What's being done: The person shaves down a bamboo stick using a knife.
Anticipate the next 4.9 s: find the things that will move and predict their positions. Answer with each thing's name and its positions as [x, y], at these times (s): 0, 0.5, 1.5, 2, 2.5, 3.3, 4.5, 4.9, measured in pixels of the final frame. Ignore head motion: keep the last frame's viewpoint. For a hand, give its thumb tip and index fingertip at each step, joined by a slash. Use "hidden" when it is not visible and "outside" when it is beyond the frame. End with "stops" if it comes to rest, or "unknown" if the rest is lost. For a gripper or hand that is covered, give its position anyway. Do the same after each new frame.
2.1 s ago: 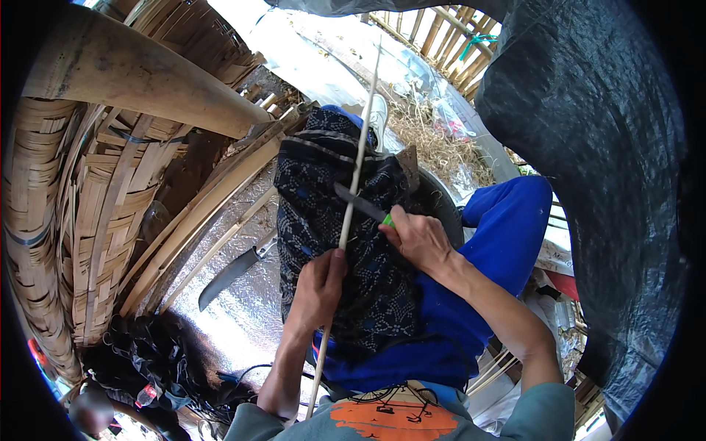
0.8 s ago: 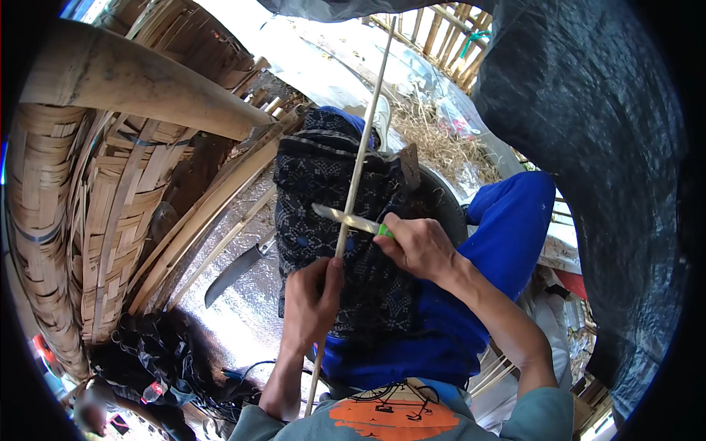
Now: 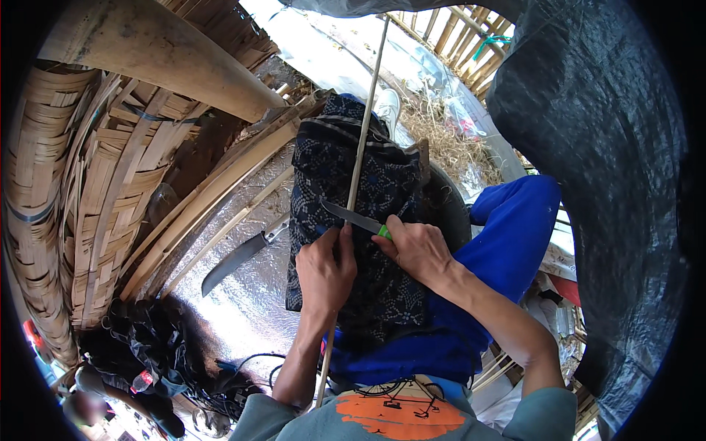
long thin bamboo stick: [350, 209] [346, 208] [361, 211] [365, 215] [367, 222] [365, 217] [363, 233] [372, 218]
small knife with green handle: [368, 224] [365, 219] [395, 189] [398, 219] [411, 201] [431, 151] [422, 185] [426, 179]
left hand: [345, 228]/[342, 247] [341, 223]/[341, 240] [353, 232]/[355, 252] [357, 235]/[353, 257] [362, 247]/[353, 266] [357, 244]/[345, 263] [349, 273]/[340, 281] [354, 251]/[346, 261]
right hand: [372, 238]/[396, 235] [370, 233]/[392, 234] [403, 207]/[416, 217] [401, 234]/[420, 239] [422, 214]/[437, 222] [444, 158]/[439, 176] [434, 184]/[434, 203] [438, 180]/[440, 191]

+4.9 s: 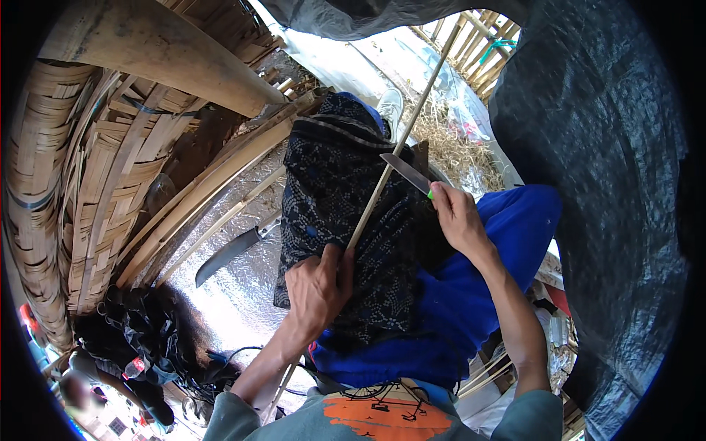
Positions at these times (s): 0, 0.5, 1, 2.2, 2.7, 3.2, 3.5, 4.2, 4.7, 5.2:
small knife with green handle: [421, 184] [418, 188] [408, 195] [417, 192] [412, 202] [415, 199] [411, 200] [437, 186] [407, 205] [477, 147]
right hand: [433, 186]/[435, 197] [424, 194]/[427, 208] [421, 193]/[424, 207] [428, 193]/[433, 209] [428, 202]/[429, 219] [434, 196]/[436, 215] [421, 204]/[421, 213] [444, 191]/[436, 210] [421, 206]/[423, 221] [475, 158]/[463, 186]

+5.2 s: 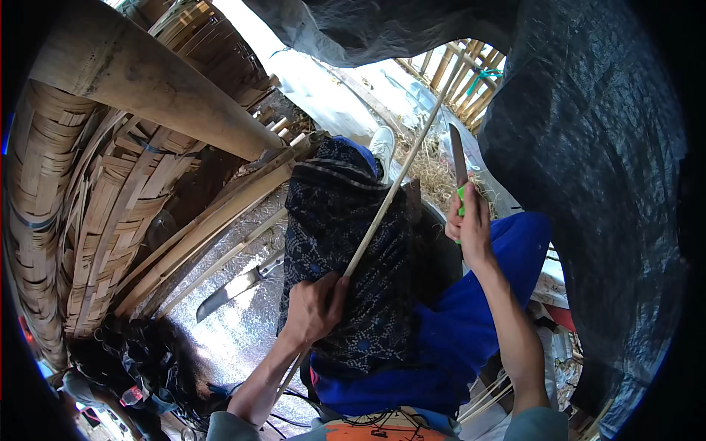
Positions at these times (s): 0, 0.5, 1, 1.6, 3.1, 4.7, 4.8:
small knife with green handle: [461, 180] [435, 193] [406, 214] [462, 177] [466, 185] [461, 183] [416, 224]
right hand: [461, 191]/[450, 219] [444, 197]/[435, 218] [425, 213]/[426, 235] [444, 201]/[441, 225] [439, 211]/[438, 234] [424, 224]/[430, 233] [433, 217]/[435, 233]

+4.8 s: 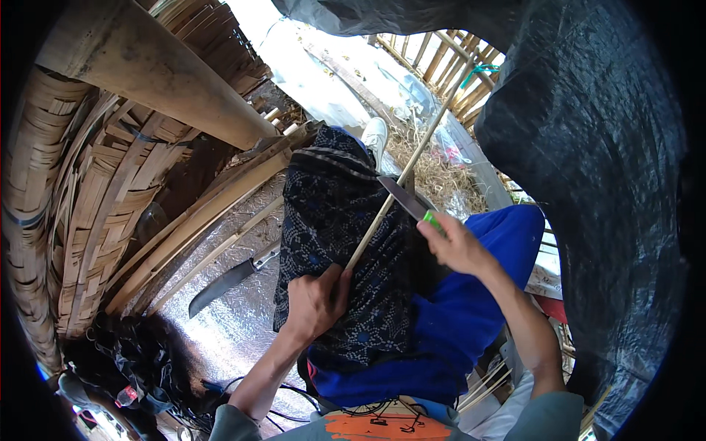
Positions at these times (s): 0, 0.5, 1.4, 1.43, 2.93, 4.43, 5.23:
small knife with green handle: [419, 212] [419, 214] [455, 181] [418, 211] [431, 180] [410, 210] [424, 200]
right hand: [437, 205]/[438, 221] [425, 220]/[428, 236] [445, 206]/[441, 221] [427, 220]/[427, 234] [443, 188]/[441, 204] [428, 205]/[429, 222] [434, 210]/[441, 223]

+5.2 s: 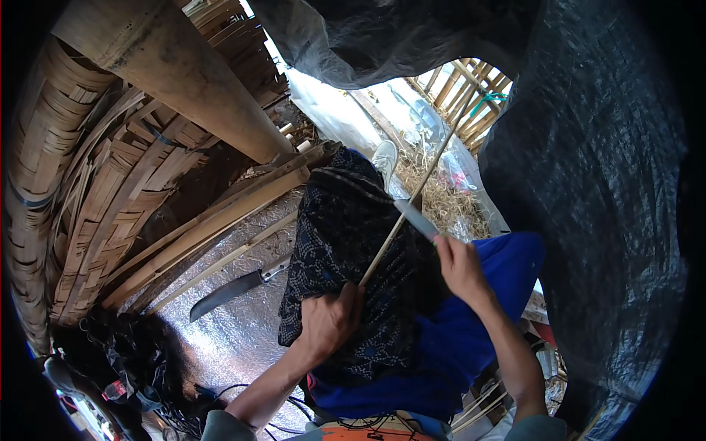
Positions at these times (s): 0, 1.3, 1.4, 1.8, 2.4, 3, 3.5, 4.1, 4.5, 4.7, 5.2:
small knife with green handle: [427, 229] [415, 239] [433, 215] [412, 246] [431, 223] [423, 246] [419, 247] [417, 244] [435, 230] [418, 247] [415, 253]
right hand: [435, 239]/[441, 251] [428, 240]/[433, 259] [430, 235]/[434, 254] [422, 249]/[427, 260] [443, 228]/[447, 247] [433, 246]/[443, 272] [430, 246]/[439, 269] [427, 252]/[430, 276] [433, 242]/[438, 261] [430, 246]/[434, 266] [426, 253]/[432, 276]

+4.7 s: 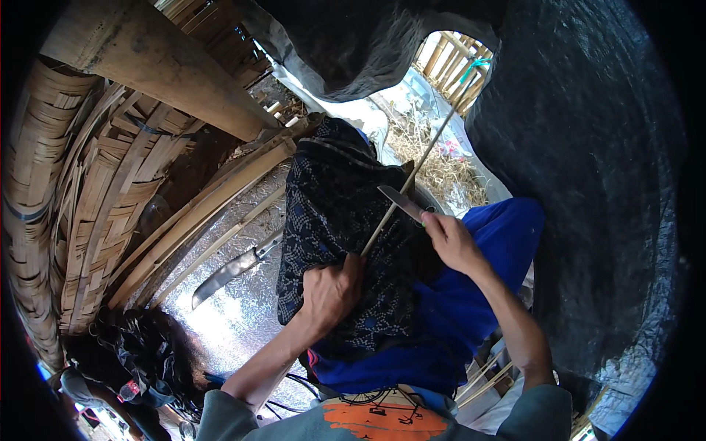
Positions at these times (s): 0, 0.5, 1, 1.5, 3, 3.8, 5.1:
long thin bamboo stick: [376, 232] [375, 233] [374, 228] [362, 224] [355, 221] [349, 220] [344, 241]
small knife with green handle: [415, 212] [413, 218] [391, 250] [424, 181] [426, 191] [386, 182] [389, 218]
left hand: [363, 261]/[352, 271] [361, 260]/[350, 269] [359, 258]/[348, 267] [347, 251]/[339, 266] [339, 249]/[334, 269] [329, 247]/[323, 274] [327, 268]/[317, 291]
right hand: [427, 210]/[432, 230] [424, 217]/[431, 241] [409, 237]/[419, 261] [430, 191]/[430, 210] [433, 198]/[430, 219] [396, 185]/[398, 203] [400, 221]/[406, 245]

